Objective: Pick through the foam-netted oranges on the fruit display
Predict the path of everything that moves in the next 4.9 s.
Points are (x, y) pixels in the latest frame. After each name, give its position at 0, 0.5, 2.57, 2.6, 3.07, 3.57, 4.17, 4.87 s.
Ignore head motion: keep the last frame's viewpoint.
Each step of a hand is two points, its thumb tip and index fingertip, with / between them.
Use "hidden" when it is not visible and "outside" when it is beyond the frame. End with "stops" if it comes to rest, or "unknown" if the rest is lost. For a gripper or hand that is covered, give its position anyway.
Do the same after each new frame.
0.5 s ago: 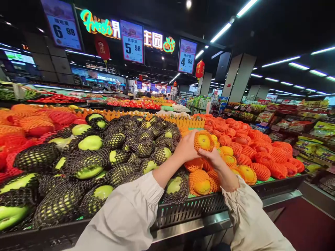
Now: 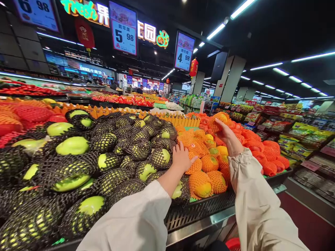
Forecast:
orange in foam net: (219, 121) (201, 116) hidden hidden hidden hidden hidden hidden
yellowish orange: hidden hidden hidden hidden (219, 116) (203, 134) (195, 144) (196, 148)
left hand: (196, 156)/(185, 147) (192, 153)/(182, 154) (190, 148)/(190, 141) (190, 148)/(190, 139) (190, 144)/(187, 144) (189, 144)/(187, 136) (199, 154)/(192, 137) (197, 157)/(197, 141)
right hand: (214, 120)/(212, 120) (194, 119)/(206, 116) unknown

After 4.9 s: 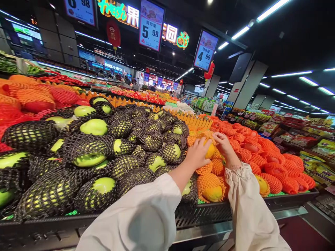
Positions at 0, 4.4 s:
yellowish orange: (208, 149) (211, 143)
orange foam net sleeve: (202, 137) (210, 139)
left hand: (208, 158)/(210, 141) (208, 145)/(204, 141)
right hand: (213, 136)/(213, 135) (211, 148)/(210, 140)

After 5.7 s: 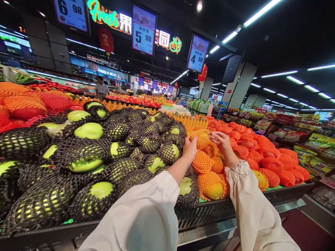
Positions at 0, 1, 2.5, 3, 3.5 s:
yellowish orange: (203, 142) (199, 134) (235, 137) (230, 144) hidden
orange foam net sleeve: (200, 138) (200, 132) (236, 135) (231, 142) hidden
left hand: (196, 136)/(194, 137) (190, 132)/(195, 134) (207, 157)/(205, 156) (207, 157)/(204, 155) (211, 158)/(206, 152)

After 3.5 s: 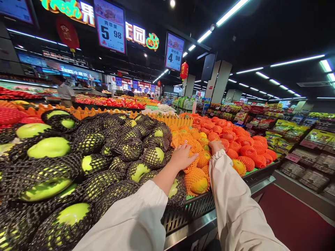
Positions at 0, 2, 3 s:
round orange: hidden (214, 115) (181, 143)
left hand: (196, 155)/(191, 150) (181, 140)/(179, 138) (169, 131)/(168, 134)

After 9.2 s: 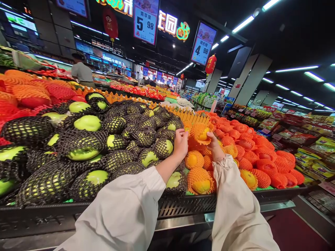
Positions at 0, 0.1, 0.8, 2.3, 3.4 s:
round orange: (202, 135) (200, 134) (197, 138) (194, 138) (221, 121)
orange foam net sleeve: (200, 132) (199, 132) (197, 136) (193, 136) (219, 122)
left hand: (188, 132)/(185, 130) (191, 132)/(186, 129) (196, 135)/(192, 132) (190, 133)/(191, 140) (206, 170)/(205, 159)
right hand: (204, 134)/(202, 131) (202, 136)/(201, 128) (205, 133)/(201, 131) (194, 151)/(194, 130) (213, 122)/(226, 123)

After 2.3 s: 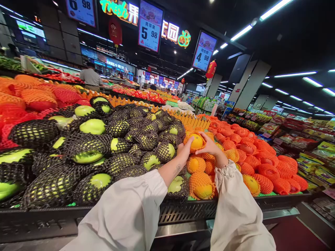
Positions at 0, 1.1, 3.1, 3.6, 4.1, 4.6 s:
round orange: (195, 142) (221, 125) hidden hidden hidden hidden
orange foam net sleeve: (194, 139) (220, 126) hidden hidden hidden hidden
left hand: (192, 137)/(192, 143) (207, 174)/(206, 163) stops
right hand: (196, 155)/(195, 134) (213, 126)/(227, 127) (209, 136)/(213, 131) unknown

